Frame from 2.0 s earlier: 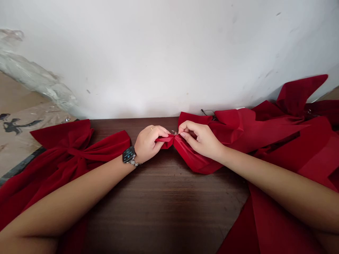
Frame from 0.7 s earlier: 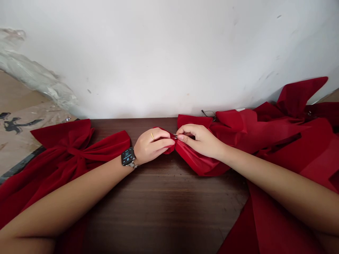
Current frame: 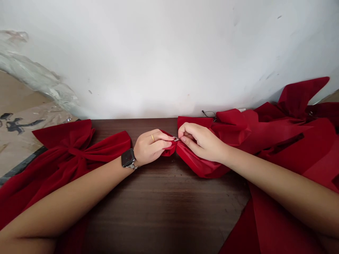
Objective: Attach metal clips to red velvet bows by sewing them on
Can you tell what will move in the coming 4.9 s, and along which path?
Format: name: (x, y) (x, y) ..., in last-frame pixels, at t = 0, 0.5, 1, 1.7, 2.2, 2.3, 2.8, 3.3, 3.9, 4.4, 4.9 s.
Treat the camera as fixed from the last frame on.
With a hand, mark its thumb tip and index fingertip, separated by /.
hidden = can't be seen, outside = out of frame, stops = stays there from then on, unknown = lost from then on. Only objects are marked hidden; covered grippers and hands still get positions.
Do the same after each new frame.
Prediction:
red velvet bow: (190, 154) (189, 154) (189, 154) (190, 156) (188, 159) (188, 159) (188, 159) (188, 162) (188, 158) (190, 151) (190, 152)
silver metal clip: (176, 139) (175, 139) (176, 140) (175, 140) (175, 142) (175, 143) (174, 146) (176, 147) (176, 139) (178, 134) (179, 135)
left hand: (170, 143)/(172, 146) (170, 144)/(167, 147) (170, 144)/(168, 148) (170, 143)/(169, 147) (170, 144)/(169, 144) (169, 143)/(169, 144) (168, 145)/(169, 147) (170, 145)/(169, 146) (163, 134)/(165, 142) (164, 137)/(171, 135) (170, 139)/(167, 136)
right hand: (185, 138)/(184, 141) (184, 138)/(184, 142) (185, 138)/(184, 144) (183, 139)/(182, 146) (181, 143)/(176, 148) (182, 143)/(175, 149) (184, 144)/(185, 151) (184, 144)/(184, 153) (181, 142)/(176, 139) (180, 138)/(177, 134) (180, 139)/(176, 140)

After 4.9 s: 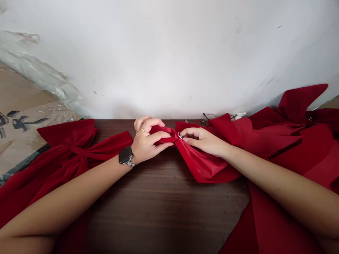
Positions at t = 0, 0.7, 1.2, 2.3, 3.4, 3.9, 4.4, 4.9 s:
left hand: (172, 140)/(169, 137) (168, 140)/(164, 148) (168, 143)/(166, 148) (167, 144)/(167, 146) (169, 144)/(175, 143) (167, 133)/(168, 133) (175, 140)/(172, 140) (164, 125)/(161, 130)
right hand: (182, 140)/(178, 142) (181, 139)/(179, 139) (180, 142)/(180, 141) (181, 140)/(183, 140) (181, 139)/(183, 139) (181, 139)/(186, 140) (179, 141)/(187, 143) (185, 141)/(183, 139)

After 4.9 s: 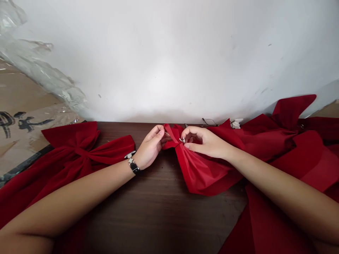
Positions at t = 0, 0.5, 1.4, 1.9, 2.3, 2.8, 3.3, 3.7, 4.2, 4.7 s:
red velvet bow: (193, 159) (189, 160) (185, 161) (186, 163) (186, 163) (187, 161) (186, 157) (189, 151) (192, 152) (194, 156)
silver metal clip: (183, 140) (180, 143) (178, 146) (179, 150) (179, 150) (178, 151) (179, 142) (182, 133) hidden hidden
sewing needle with thread: (167, 134) hidden hidden hidden hidden (167, 134) (169, 136) (170, 132) (176, 142) (178, 145)
left hand: (166, 128)/(163, 133) (149, 114)/(147, 118) (114, 84)/(116, 97) (177, 143)/(178, 148) (177, 148)/(176, 144) (165, 140)/(162, 146) (166, 140)/(166, 145) (167, 137)/(170, 141) (172, 145)/(171, 149) (172, 148)/(172, 152)
right hand: (185, 145)/(183, 143) (183, 148)/(180, 145) (182, 150)/(177, 147) (183, 148)/(178, 143) (181, 152)/(179, 149) (184, 144)/(183, 143) (181, 146)/(174, 139) (186, 139)/(183, 133) (186, 140)/(182, 136) (189, 136)/(188, 138)

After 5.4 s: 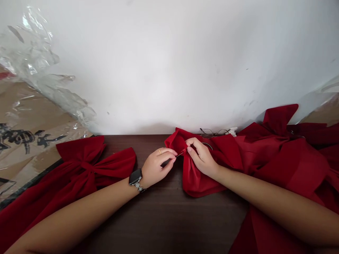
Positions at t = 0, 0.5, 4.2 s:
right hand: (189, 147)/(188, 150) (187, 150)/(186, 152) (112, 242)/(106, 237)

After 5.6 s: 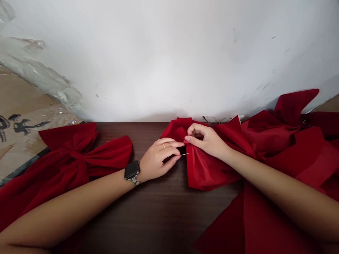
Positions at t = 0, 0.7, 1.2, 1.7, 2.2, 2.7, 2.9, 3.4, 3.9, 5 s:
red velvet bow: (197, 156) (199, 156) (196, 156) (196, 155) (198, 157) (198, 160) (198, 160) (197, 163) (194, 160) (193, 162)
sewing needle with thread: (185, 155) (184, 157) (182, 151) (181, 149) (179, 144) (183, 152) (182, 150) (177, 145) stops
left hand: (178, 155)/(179, 158) (177, 158)/(179, 162) (176, 154)/(177, 158) (176, 152)/(176, 157) (172, 149)/(173, 153) (175, 155)/(177, 158) (174, 154)/(178, 157) (173, 153)/(173, 158) (173, 154)/(172, 161) (176, 147)/(175, 149)
right hand: (185, 138)/(191, 139) (191, 136)/(192, 142) (190, 144)/(189, 143) (189, 142)/(190, 141) (188, 139)/(192, 138) (189, 141)/(191, 142) (189, 140)/(189, 142) (188, 145)/(191, 148) (186, 143)/(188, 144) (182, 144)/(184, 146)

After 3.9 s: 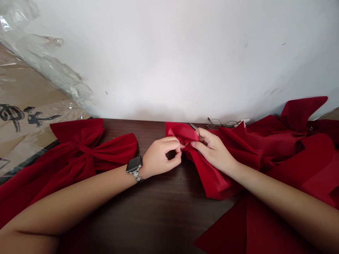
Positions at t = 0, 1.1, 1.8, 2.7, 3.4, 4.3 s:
left hand: (179, 153)/(177, 159) (182, 146)/(180, 148) (176, 145)/(176, 147) (180, 142)/(181, 144) (177, 146)/(179, 148) (177, 147)/(175, 151)
right hand: (192, 143)/(194, 144) (188, 144)/(190, 145) (188, 144)/(190, 145) (190, 138)/(191, 141) (188, 141)/(189, 142) (190, 147)/(186, 141)

